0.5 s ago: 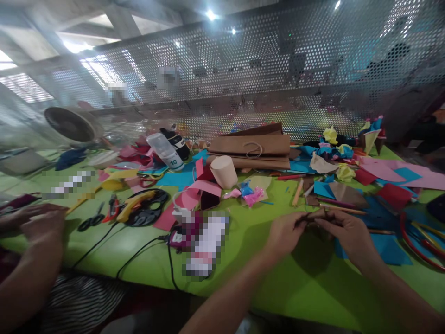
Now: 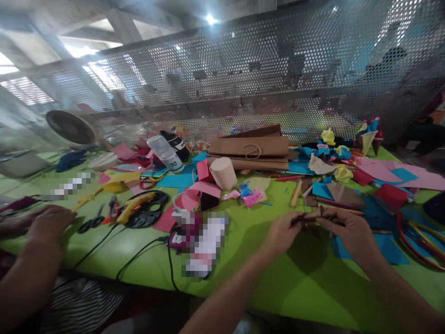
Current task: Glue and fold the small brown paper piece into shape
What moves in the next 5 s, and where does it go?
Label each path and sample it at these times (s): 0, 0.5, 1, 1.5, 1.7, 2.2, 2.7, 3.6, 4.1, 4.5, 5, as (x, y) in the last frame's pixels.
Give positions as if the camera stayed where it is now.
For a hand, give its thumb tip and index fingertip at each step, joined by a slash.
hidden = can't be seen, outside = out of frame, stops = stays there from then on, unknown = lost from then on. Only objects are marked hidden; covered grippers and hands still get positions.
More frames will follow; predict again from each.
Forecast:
left hand: (301, 224)/(309, 218) (305, 223)/(309, 220) (307, 229)/(308, 207) (306, 231)/(308, 219) (304, 232)/(307, 220) (301, 233)/(307, 222) (302, 233)/(305, 223) (298, 231)/(301, 222) (300, 232)/(303, 221) (314, 230)/(309, 215) (311, 229)/(309, 228)
right hand: (317, 218)/(319, 220) (315, 221)/(315, 223) (317, 219)/(315, 218) (311, 228)/(309, 221) (311, 227)/(310, 220) (305, 242)/(299, 237) (303, 245)/(294, 234) (310, 229)/(308, 224) (310, 229)/(308, 220) (315, 223)/(311, 218) (312, 225)/(308, 219)

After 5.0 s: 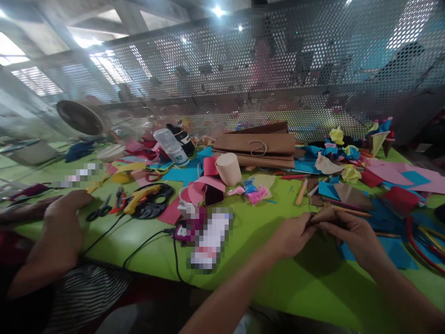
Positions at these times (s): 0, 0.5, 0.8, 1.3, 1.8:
small brown paper piece: (323, 216) (326, 220) (331, 215) (320, 226) (311, 212)
left hand: (316, 228)/(315, 227) (315, 231)/(318, 223) (311, 217)/(318, 221) (322, 228)/(322, 209) (312, 214)/(297, 212)
right hand: (319, 224)/(314, 218) (317, 229)/(313, 229) (323, 221)/(318, 221) (316, 237)/(315, 236) (328, 218)/(322, 205)

